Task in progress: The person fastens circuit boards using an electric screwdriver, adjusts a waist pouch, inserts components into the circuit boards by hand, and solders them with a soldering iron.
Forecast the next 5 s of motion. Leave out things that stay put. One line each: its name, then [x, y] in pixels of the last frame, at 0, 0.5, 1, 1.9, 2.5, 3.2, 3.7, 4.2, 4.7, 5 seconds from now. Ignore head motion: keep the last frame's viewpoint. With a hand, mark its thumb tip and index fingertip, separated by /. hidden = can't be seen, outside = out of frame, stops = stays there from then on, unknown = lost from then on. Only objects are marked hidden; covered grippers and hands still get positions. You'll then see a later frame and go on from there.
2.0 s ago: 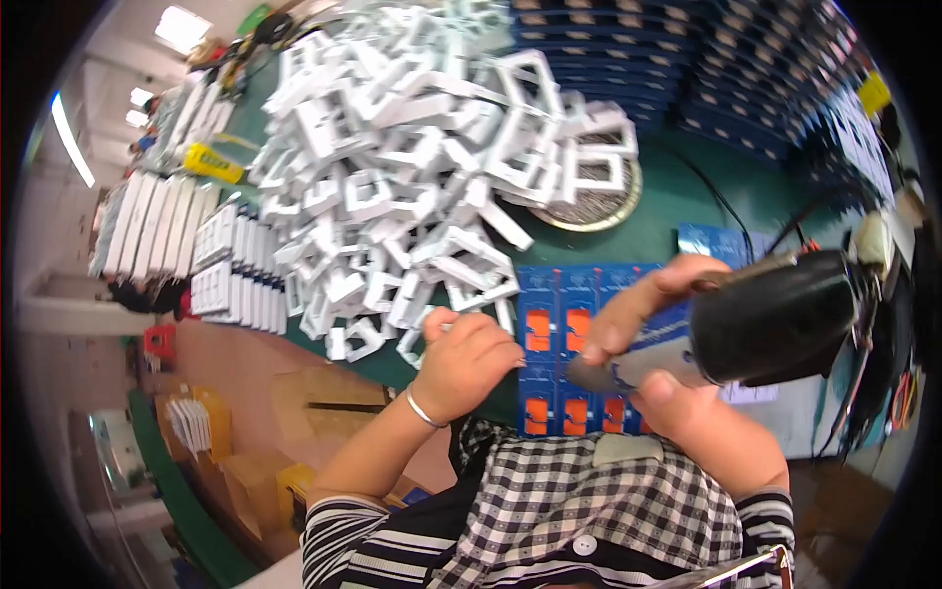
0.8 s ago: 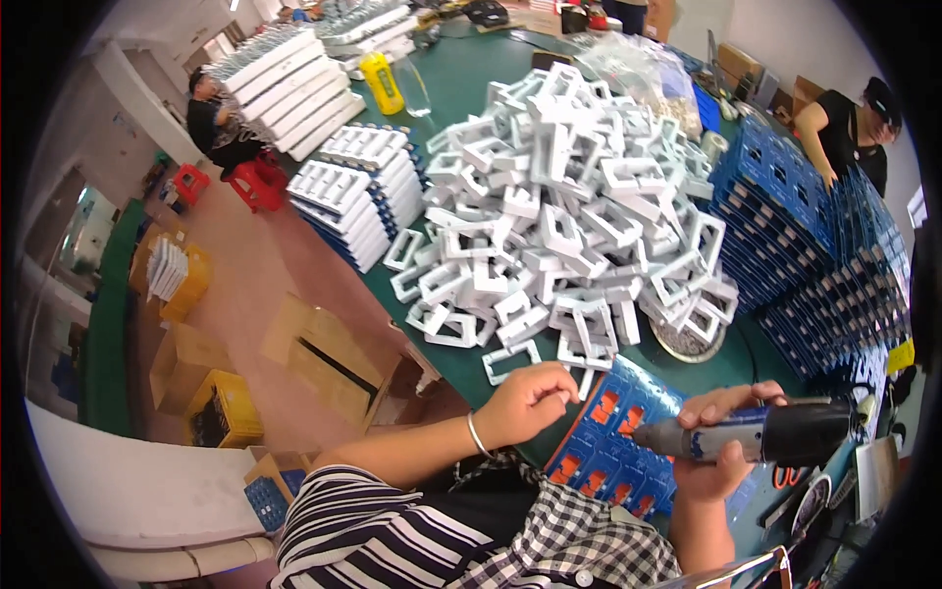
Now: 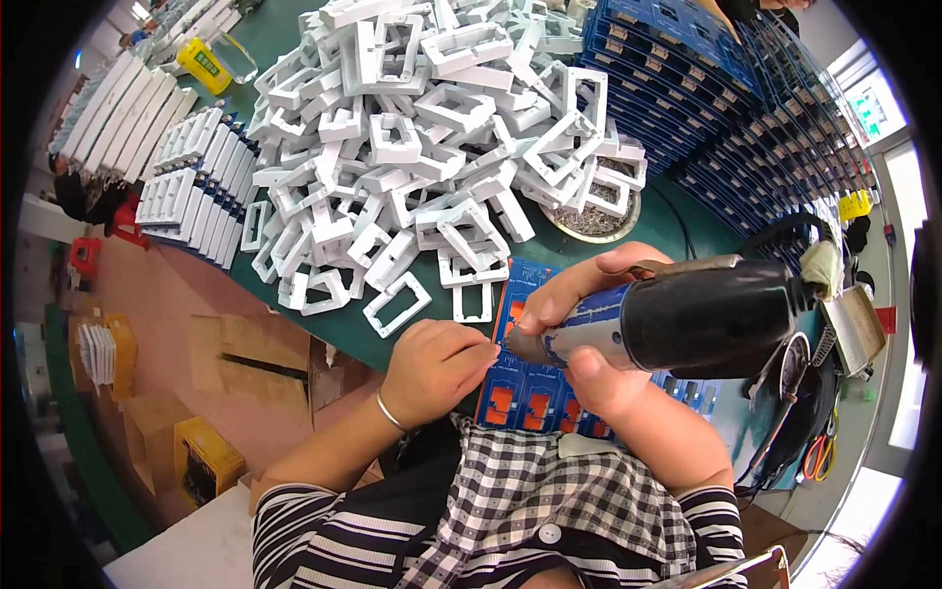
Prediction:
black and blue electric screwdriver: [659, 324] [634, 331] [617, 328] [720, 368] [734, 378] [748, 360] [737, 353] [736, 347] [732, 350] [712, 345]
left hand: [488, 364]/[493, 351] [487, 361]/[491, 351] [489, 359]/[491, 347] [567, 370]/[565, 377] [504, 341]/[517, 337] [498, 353]/[500, 346] [505, 353]/[508, 344] [512, 353]/[513, 342] stops
right hand: [571, 375]/[604, 241] [517, 374]/[555, 262] [503, 357]/[517, 275] [694, 399]/[714, 286] [713, 414]/[722, 300] [706, 390]/[723, 297] [676, 395]/[708, 290] [664, 397]/[700, 275] [637, 394]/[690, 274] [578, 375]/[633, 256]

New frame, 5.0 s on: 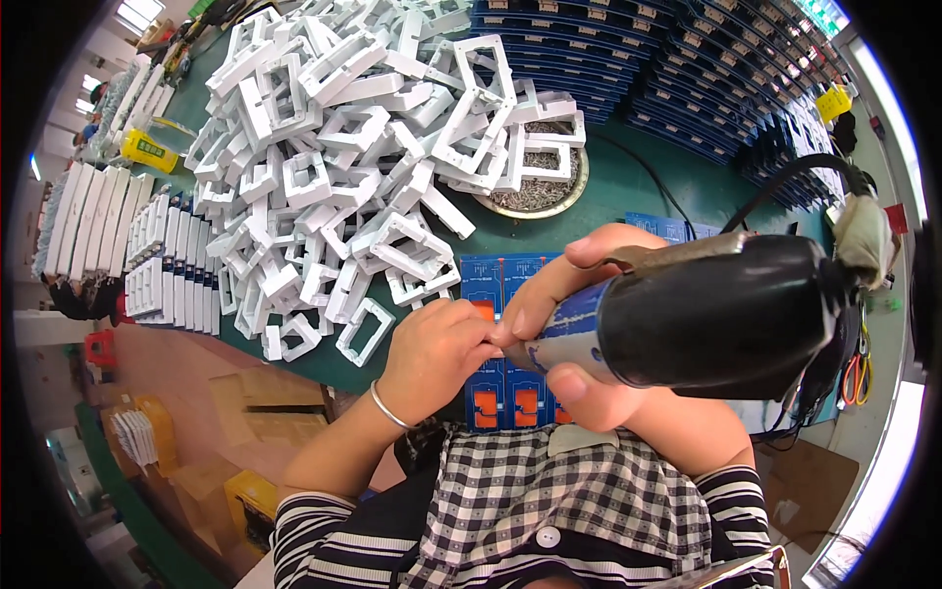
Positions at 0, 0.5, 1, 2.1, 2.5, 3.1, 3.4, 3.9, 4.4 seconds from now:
black and blue electric screwdriver: [677, 321] [640, 322] [616, 316] [761, 358] [743, 372] [688, 393] [674, 396] [649, 409] [576, 416]
left hand: [491, 350]/[492, 335] [494, 358]/[490, 335] [500, 358]/[497, 324] [551, 186]/[553, 183] [446, 326]/[445, 324] [466, 387]/[456, 380] [471, 387]/[459, 381] [469, 382]/[463, 377] [473, 383]/[464, 373]
right hand: [523, 382]/[547, 238] [501, 360]/[516, 265] [489, 393]/[507, 269] [765, 386]/[775, 268] [737, 416]/[753, 281] [637, 438]/[665, 302] [619, 442]/[649, 306] [578, 468]/[609, 320] [500, 469]/[527, 322]

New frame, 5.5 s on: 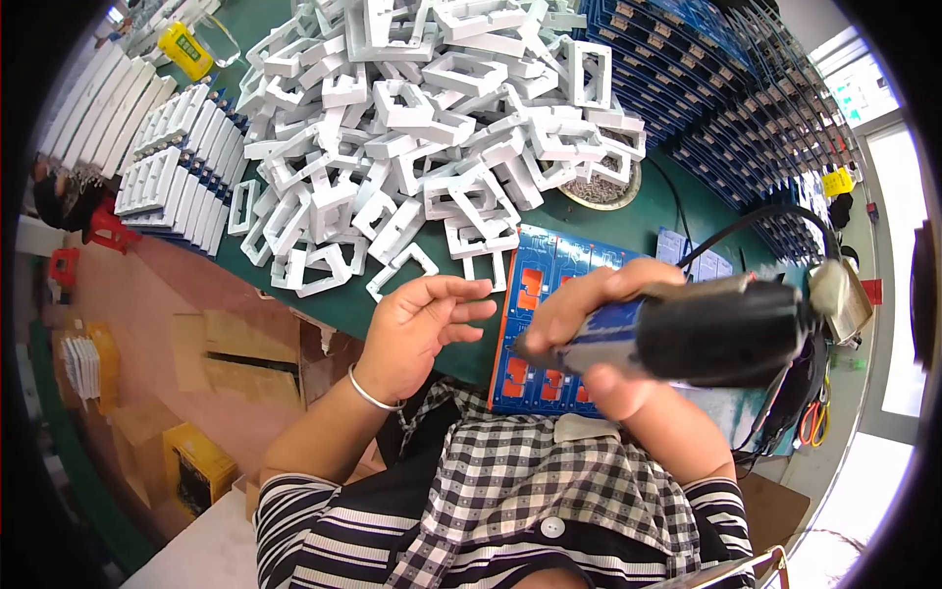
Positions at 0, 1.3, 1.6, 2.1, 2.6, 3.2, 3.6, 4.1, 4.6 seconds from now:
black and blue electric screwdriver: [665, 334] [756, 366] [747, 361] [745, 359] [722, 351] [694, 362] [699, 346] [776, 359] [781, 363]
left hand: [448, 298]/[469, 289] [508, 359]/[510, 348] [513, 358]/[513, 349] [515, 357]/[511, 349] [519, 357]/[518, 342] [522, 363]/[520, 342] [519, 366]/[527, 337] [459, 252]/[470, 237] [603, 179]/[601, 183]
right hand: [566, 386]/[599, 284] [724, 411]/[737, 305] [708, 403]/[718, 302] [688, 403]/[711, 297] [613, 387]/[671, 282] [590, 394]/[640, 300] [589, 396]/[636, 298] [789, 392]/[803, 292] [798, 390]/[808, 299]

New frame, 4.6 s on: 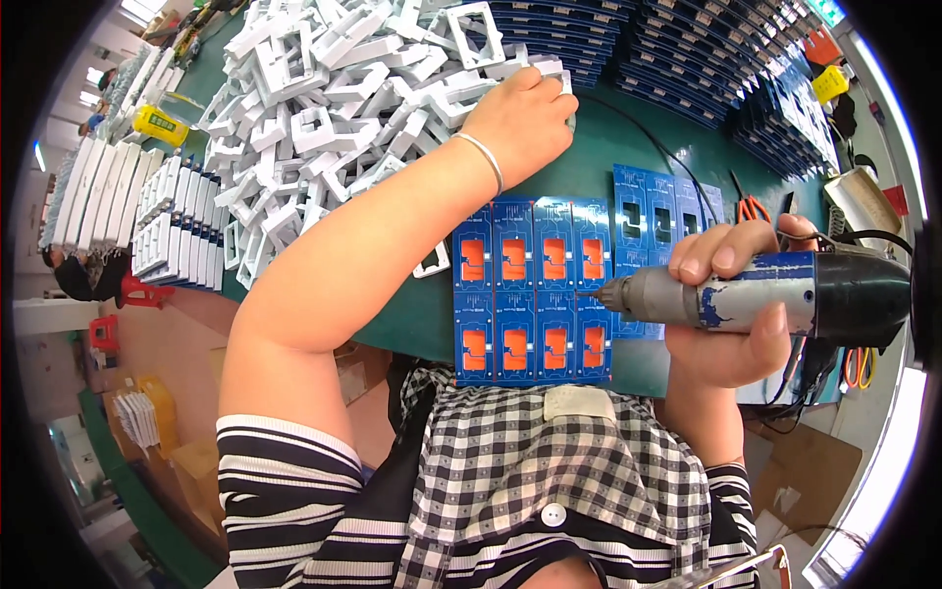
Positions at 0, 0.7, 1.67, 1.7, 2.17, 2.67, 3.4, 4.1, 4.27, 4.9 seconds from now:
black and blue electric screwdriver: [762, 294] [751, 281] [718, 290] [718, 291] [707, 293] [658, 305] [622, 331] [761, 297] [783, 319] [766, 312]
left hand: [542, 134]/[542, 139] [545, 135]/[541, 133] [484, 337]/[490, 327] [484, 337]/[490, 327] [488, 334]/[494, 327] [491, 333]/[494, 320] [505, 341]/[494, 294] [508, 195]/[516, 187] [525, 144]/[528, 145] [524, 142]/[528, 144]
right hand: [788, 331]/[788, 202] [760, 306]/[759, 191] [673, 337]/[689, 212] [671, 337]/[687, 211] [649, 345]/[671, 210] [549, 364]/[589, 224] [491, 373]/[502, 269] [760, 345]/[766, 204] [774, 367]/[781, 221] [743, 340]/[752, 223]

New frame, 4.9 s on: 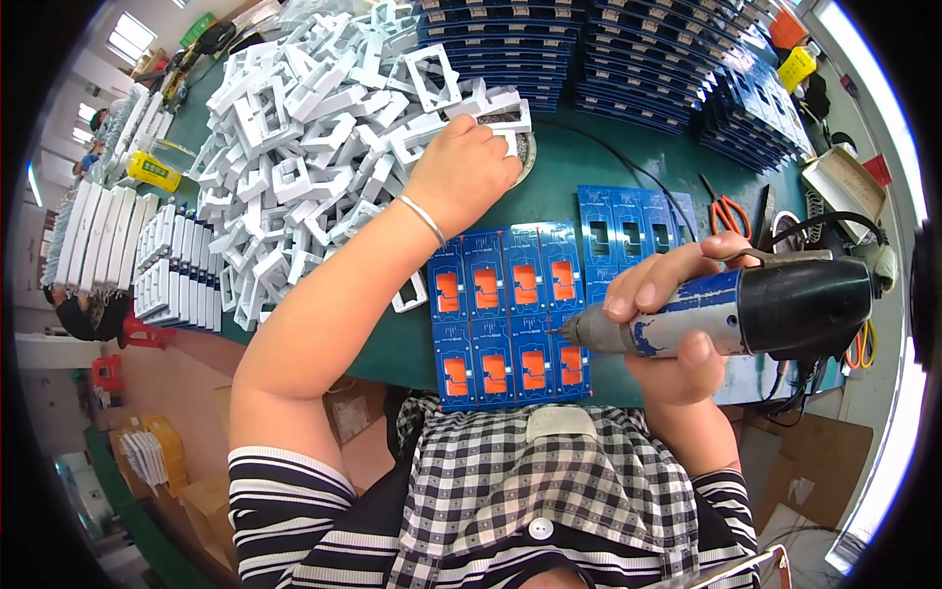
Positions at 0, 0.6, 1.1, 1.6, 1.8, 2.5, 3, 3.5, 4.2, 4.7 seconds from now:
black and blue electric screwdriver: [724, 312] [705, 324] [680, 326] [652, 335] [634, 345] [639, 280] [741, 326] [733, 325] [700, 345] [674, 339]
left hand: [494, 172]/[498, 174] [494, 356]/[495, 348] [501, 351]/[502, 342] [503, 353]/[505, 340] [504, 358]/[508, 336] [498, 345]/[497, 320] [503, 164]/[505, 167] [504, 219]/[507, 216] [505, 350]/[508, 349] [507, 348]/[510, 341]
right hand: [698, 343]/[706, 225] [647, 366]/[676, 246] [591, 391]/[632, 249] [532, 376]/[562, 265] [523, 379]/[558, 279] [555, 352]/[567, 233] [666, 359]/[708, 235] [667, 362]/[713, 239] [613, 393]/[654, 277] [563, 393]/[599, 274]

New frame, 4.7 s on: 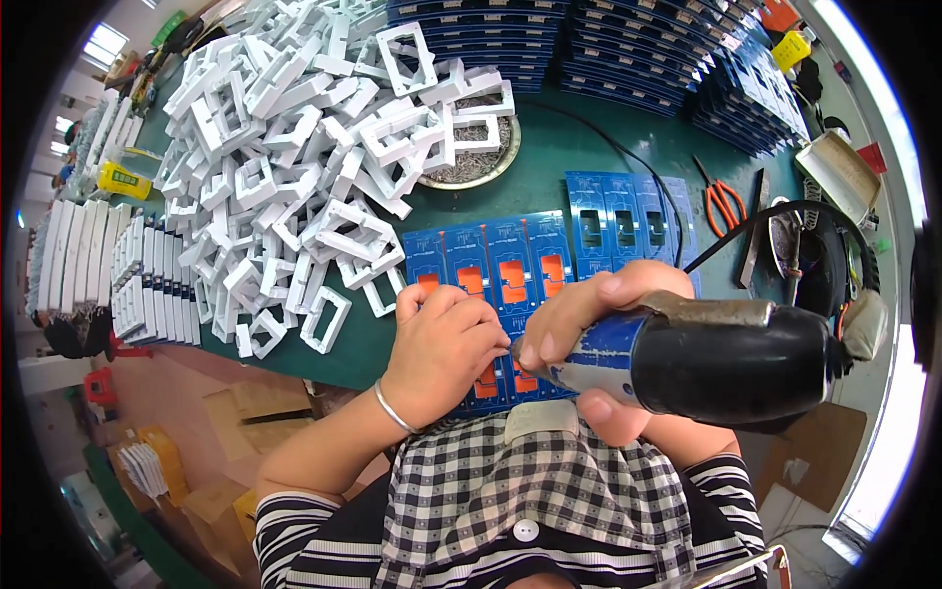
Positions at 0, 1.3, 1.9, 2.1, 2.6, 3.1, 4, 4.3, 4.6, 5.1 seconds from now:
black and blue electric screwdriver: [680, 359] [679, 287] [755, 294] [756, 295] [757, 296] [759, 328] [739, 329] [728, 337] [713, 351] [684, 365]
left hand: [493, 348]/[497, 342] [474, 137]/[475, 143] [463, 119]/[470, 123] [469, 146]/[476, 151] [465, 151]/[465, 158] [515, 350]/[517, 342] [523, 347]/[525, 340] stops
right hand: [558, 415]/[598, 289] [613, 360]/[612, 217] [726, 340]/[729, 202] [740, 337]/[735, 197] [744, 334]/[734, 204] [725, 374]/[746, 245] [693, 398]/[709, 259] [646, 394]/[682, 265] [592, 391]/[643, 278] [557, 397]/[595, 292]

